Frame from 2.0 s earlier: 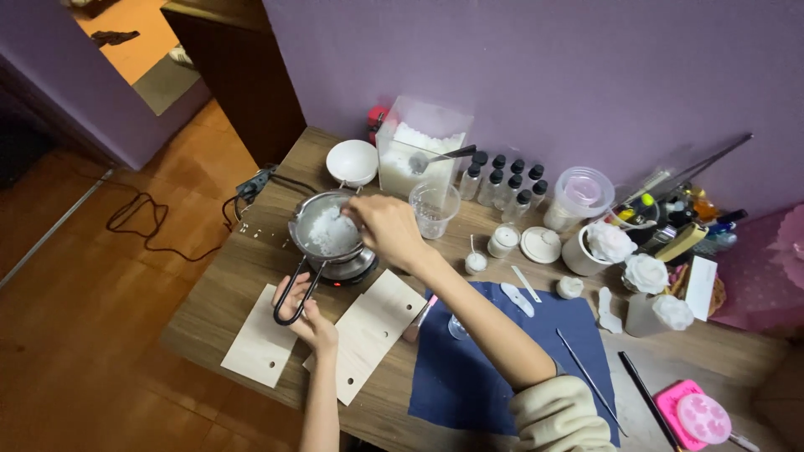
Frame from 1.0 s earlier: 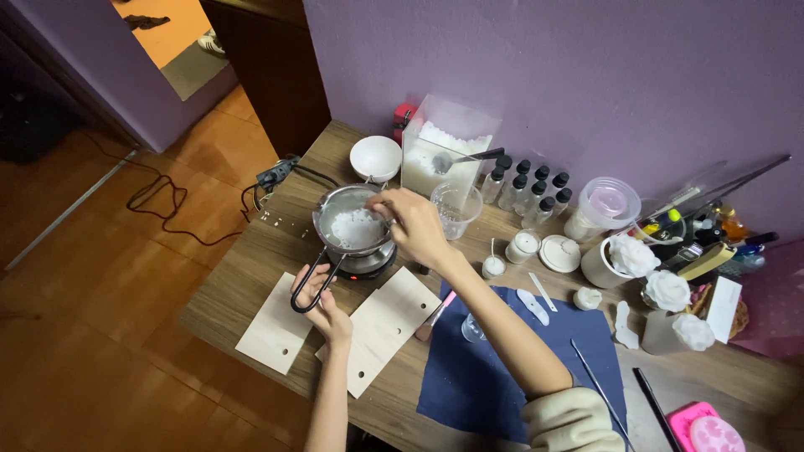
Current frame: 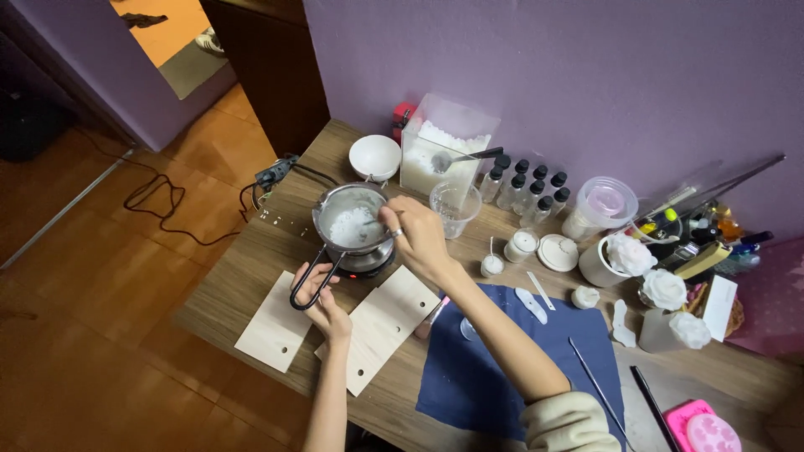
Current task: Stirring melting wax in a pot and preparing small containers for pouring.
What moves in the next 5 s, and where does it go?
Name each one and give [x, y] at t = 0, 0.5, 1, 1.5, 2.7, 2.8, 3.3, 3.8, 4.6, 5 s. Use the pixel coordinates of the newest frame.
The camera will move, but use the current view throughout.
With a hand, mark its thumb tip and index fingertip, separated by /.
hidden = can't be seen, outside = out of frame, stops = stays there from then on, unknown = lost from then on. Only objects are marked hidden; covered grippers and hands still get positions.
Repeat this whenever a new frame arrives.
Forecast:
right hand: [383, 208]/[385, 222] [378, 204]/[384, 212] [401, 201]/[392, 211] [394, 208]/[387, 210] stops

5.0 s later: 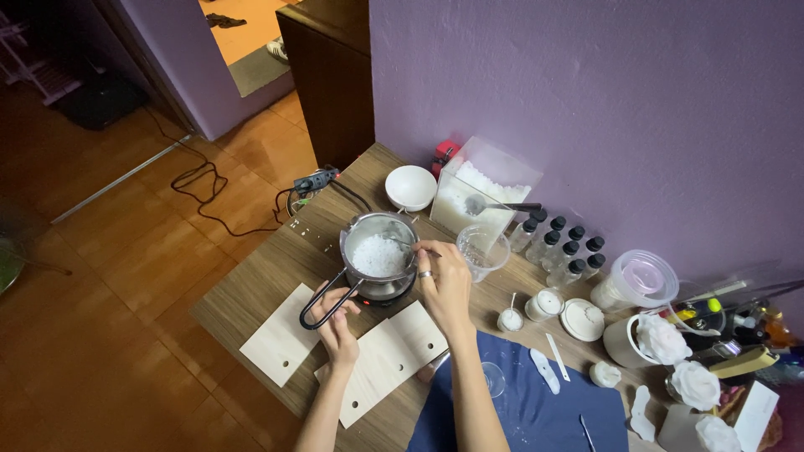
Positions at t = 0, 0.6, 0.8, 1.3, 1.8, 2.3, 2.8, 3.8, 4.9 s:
thin metal stirring spoon: [408, 244] [407, 241] [405, 247] [412, 253] [404, 255] [411, 250] [405, 257] [408, 259] [417, 273]
left hand: [335, 310]/[333, 292] [335, 311]/[335, 290] [335, 311]/[333, 289] [335, 312]/[336, 291] [335, 312]/[338, 291] [336, 311]/[338, 293] [337, 321]/[325, 283] [323, 311]/[308, 295] [381, 313]/[374, 309]
right hand: [423, 251]/[415, 251] [424, 250]/[414, 251] [419, 252]/[411, 255] [426, 246]/[415, 250] [418, 252]/[410, 258] [430, 247]/[418, 251] [420, 253]/[410, 256] [423, 255]/[414, 260] [443, 302]/[450, 270]

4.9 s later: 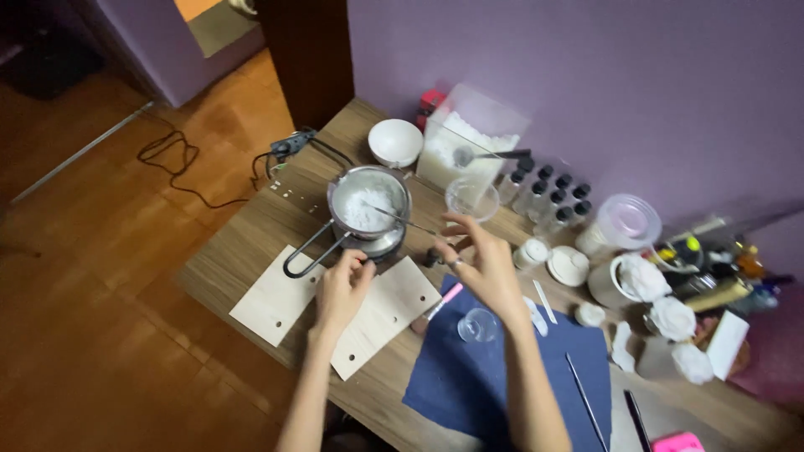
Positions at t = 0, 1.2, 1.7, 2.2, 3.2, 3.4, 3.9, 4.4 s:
small clear plastic cup: [477, 326] [474, 324] [468, 318] [472, 327] [495, 307] [474, 293] [487, 309] [486, 298]
pair of thin wooden boards with holes: [382, 315] hidden [358, 283] [337, 282] [293, 300] stops
right hand: [436, 246]/[441, 213] [466, 337]/[478, 307] [460, 331]/[471, 301] [464, 337]/[476, 305] [551, 304]/[550, 290] [525, 306]/[523, 287] [531, 284]/[515, 275] [513, 306]/[516, 301]

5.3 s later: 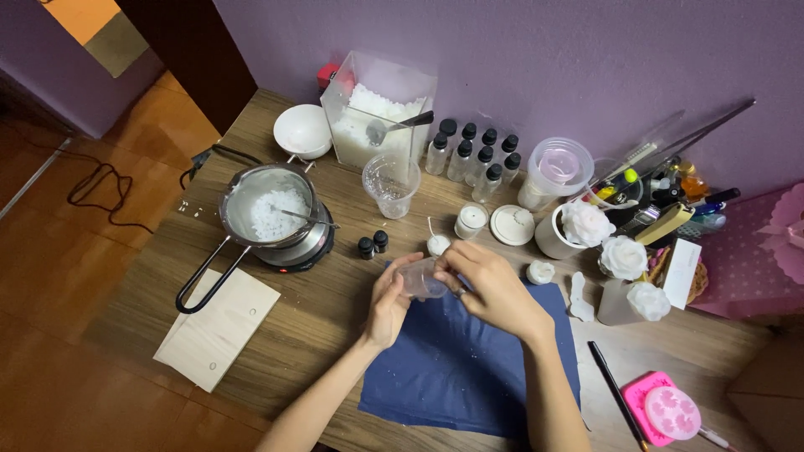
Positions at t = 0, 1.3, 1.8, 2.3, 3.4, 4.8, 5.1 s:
small clear plastic cup: [423, 279] [401, 296] [404, 278] [390, 274] [414, 293] [411, 288] [409, 287]
left hand: [401, 271]/[419, 253] [385, 270]/[407, 266] [388, 258]/[403, 267] [381, 265]/[388, 249] [406, 293]/[410, 282] [413, 286]/[420, 256] [435, 290]/[411, 262]
right hand: [436, 274]/[448, 280] [440, 271]/[445, 286] [364, 249]/[375, 251] [313, 222]/[304, 201] [421, 315]/[417, 271] [416, 322]/[418, 306] [422, 299]/[406, 290]

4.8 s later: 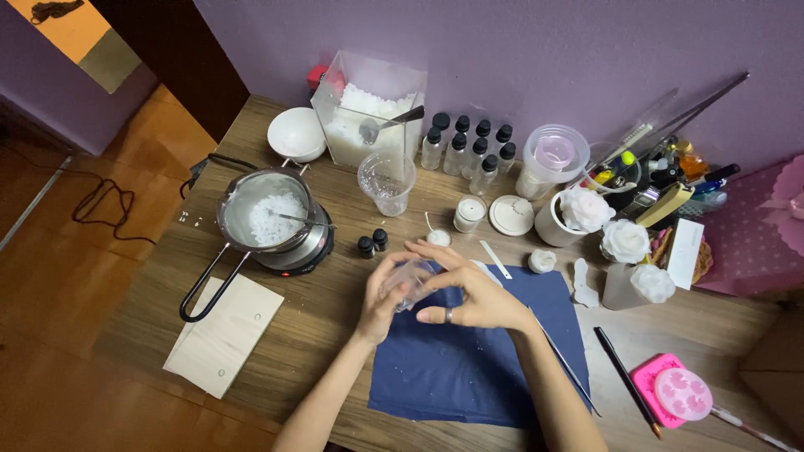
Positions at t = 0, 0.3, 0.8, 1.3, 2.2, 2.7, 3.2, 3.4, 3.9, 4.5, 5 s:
small clear plastic cup: [408, 284] [406, 283] [405, 297] [410, 298] [430, 312] [428, 304] [404, 287] [396, 291] [412, 291] [423, 285] [423, 275]
left hand: [411, 282]/[417, 252] [433, 285]/[407, 258] [437, 300]/[413, 269] [429, 296]/[412, 268] [436, 304]/[439, 291] [448, 329]/[424, 288] [389, 286]/[417, 286] [380, 269]/[410, 269] [403, 278]/[418, 265] [420, 319]/[381, 251] [399, 279]/[405, 309]
right hand: [415, 317]/[416, 301] [419, 294]/[403, 286] [418, 330]/[408, 295] [424, 308]/[420, 302] [442, 304]/[443, 296] [453, 294]/[458, 297] [467, 277]/[486, 296] [457, 279]/[471, 294] [416, 317]/[402, 272] [440, 283]/[426, 268] [447, 261]/[423, 269]

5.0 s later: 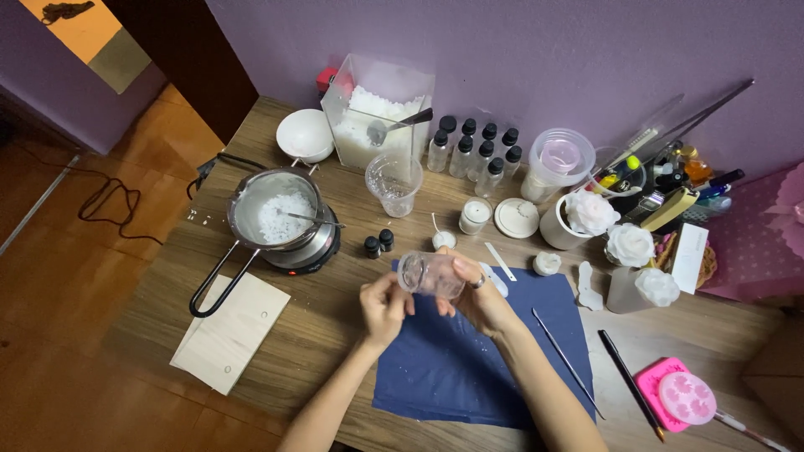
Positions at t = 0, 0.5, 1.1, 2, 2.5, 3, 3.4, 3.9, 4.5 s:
small clear plastic cup: [430, 275] [408, 275] [419, 286] [434, 281] [433, 285] [411, 300] [405, 297] [414, 285] [421, 288]
left hand: [405, 279]/[411, 309] [386, 258]/[406, 260] [392, 262]/[432, 272] [432, 295]/[426, 258] [417, 284]/[428, 264] [389, 263]/[416, 265] [380, 260]/[408, 260] [389, 277]/[412, 248] [408, 291]/[418, 260]
right hand: [454, 261]/[429, 269] [445, 277]/[442, 256] [424, 304]/[433, 277] [429, 308]/[430, 292] [432, 313]/[431, 291] [427, 326]/[414, 304] [419, 316]/[411, 299] [417, 313]/[412, 294] [421, 316]/[426, 302]

